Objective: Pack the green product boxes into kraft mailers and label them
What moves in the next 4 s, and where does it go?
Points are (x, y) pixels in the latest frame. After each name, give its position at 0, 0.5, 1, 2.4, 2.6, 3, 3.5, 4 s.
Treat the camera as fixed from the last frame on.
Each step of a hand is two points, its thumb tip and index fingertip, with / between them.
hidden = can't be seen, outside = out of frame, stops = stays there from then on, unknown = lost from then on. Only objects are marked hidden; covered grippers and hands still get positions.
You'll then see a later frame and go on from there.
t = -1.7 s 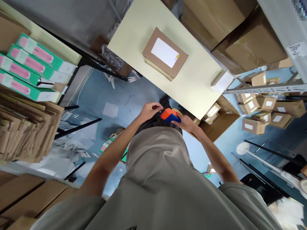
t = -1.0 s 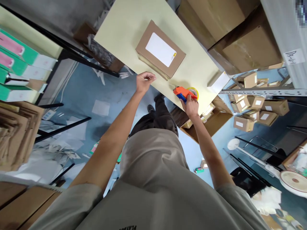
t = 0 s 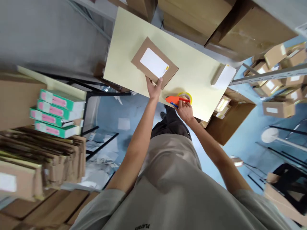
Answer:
orange and blue tape dispenser: (179, 100) (187, 107) (183, 84) (183, 88) (172, 88) (178, 93) (185, 73) (186, 72)
kraft mailer box with white label: (154, 63) (157, 66) (156, 66) (153, 69) (150, 67) (148, 66) (146, 63) (147, 64)
left hand: (162, 75)/(152, 68) (158, 81)/(152, 68) (154, 79)/(149, 63) (169, 81)/(170, 61) (162, 84)/(168, 70) (158, 85)/(164, 77) (158, 86)/(166, 78) (170, 67)/(178, 73)
right hand: (174, 106)/(177, 101) (182, 111)/(187, 108) (179, 84)/(183, 79) (180, 93)/(183, 89) (172, 93)/(171, 90) (180, 97)/(179, 95) (178, 73)/(180, 75) (183, 67)/(182, 81)

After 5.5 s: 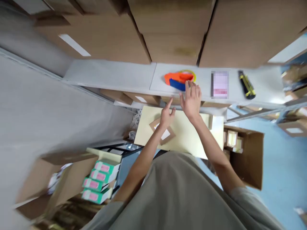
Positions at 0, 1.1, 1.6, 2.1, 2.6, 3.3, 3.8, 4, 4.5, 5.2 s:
kraft mailer box with white label: (163, 130) (163, 133) (181, 133) (184, 138) (187, 131) stops
white shipping label: hidden hidden hidden hidden hidden hidden hidden hidden (217, 124) (219, 136)
left hand: (174, 110)/(173, 99) (164, 121)/(159, 117) (169, 131)/(169, 133) (177, 137)/(173, 139) (176, 138)/(174, 134) (183, 127)/(183, 127) (192, 129)/(195, 129) (194, 130)/(197, 129) (199, 131)/(202, 129) (205, 136)/(210, 129)
right hand: (181, 97)/(183, 84) (177, 135)/(175, 138) (194, 137)/(192, 136) (192, 137)/(193, 143) (194, 141)/(196, 135) (216, 121)/(215, 115) unknown

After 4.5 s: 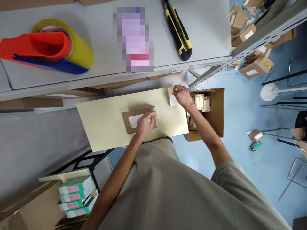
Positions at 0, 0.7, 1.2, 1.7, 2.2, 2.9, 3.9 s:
white shipping label: (174, 98) (179, 111) (180, 141) (144, 130) (132, 128) (131, 121) (114, 127)
left hand: (152, 116)/(156, 112) (166, 116)/(170, 105) (176, 117)/(176, 115) (136, 135)/(140, 133) (120, 140)/(127, 140) (125, 131)/(130, 130) (108, 140)/(115, 137)
right hand: (174, 93)/(171, 92) (181, 118)/(179, 121) (177, 144)/(177, 139) (147, 121)/(155, 118) (142, 118)/(144, 116) (127, 131)/(123, 128) (106, 143)/(106, 136)

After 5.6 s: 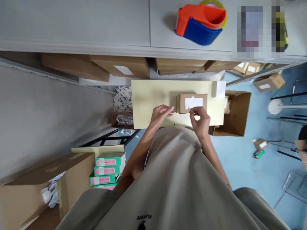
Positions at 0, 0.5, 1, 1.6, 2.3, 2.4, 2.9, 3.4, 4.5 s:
white shipping label: (196, 110) (189, 107) (195, 108) (189, 120) (193, 102) stops
left hand: (174, 107)/(171, 110) (182, 110)/(178, 111) (189, 111)/(185, 112) (188, 112)/(184, 112) (186, 102)/(184, 102) (186, 102)/(184, 103) stops
right hand: (191, 110)/(190, 111) (189, 115)/(186, 115) (203, 106)/(202, 108) (197, 129)/(194, 131) (202, 99)/(201, 103) (202, 99)/(201, 104) (201, 100)/(201, 104) (200, 101)/(200, 104) (187, 110)/(194, 98)

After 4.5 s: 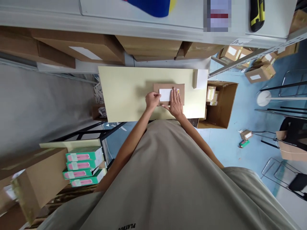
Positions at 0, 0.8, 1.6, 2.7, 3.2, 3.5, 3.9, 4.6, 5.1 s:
kraft mailer box with white label: (169, 95) (169, 95) (167, 96) (177, 107) (213, 118) (208, 120) (196, 119) (193, 111) (193, 111)
white shipping label: (169, 95) (170, 95) (167, 96) hidden (227, 116) hidden hidden hidden hidden
left hand: (160, 95)/(161, 96) (158, 97)/(159, 100) (156, 108)/(155, 103) (174, 105)/(170, 105) (221, 114)/(218, 112) (216, 115)/(216, 113) (202, 114)/(203, 109) (195, 119)/(196, 113) (194, 119)/(197, 113)
right hand: (161, 103)/(170, 90) (153, 110)/(160, 94) unknown

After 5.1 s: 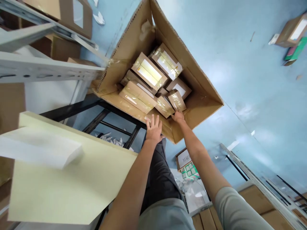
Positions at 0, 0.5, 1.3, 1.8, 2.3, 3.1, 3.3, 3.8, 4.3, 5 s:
left hand: (164, 137)/(163, 121) (166, 153)/(165, 140) outside outside outside outside/(135, 225) outside/(136, 224) outside outside outside
right hand: (171, 115)/(176, 110) (172, 146)/(172, 140) outside outside outside outside outside outside outside outside

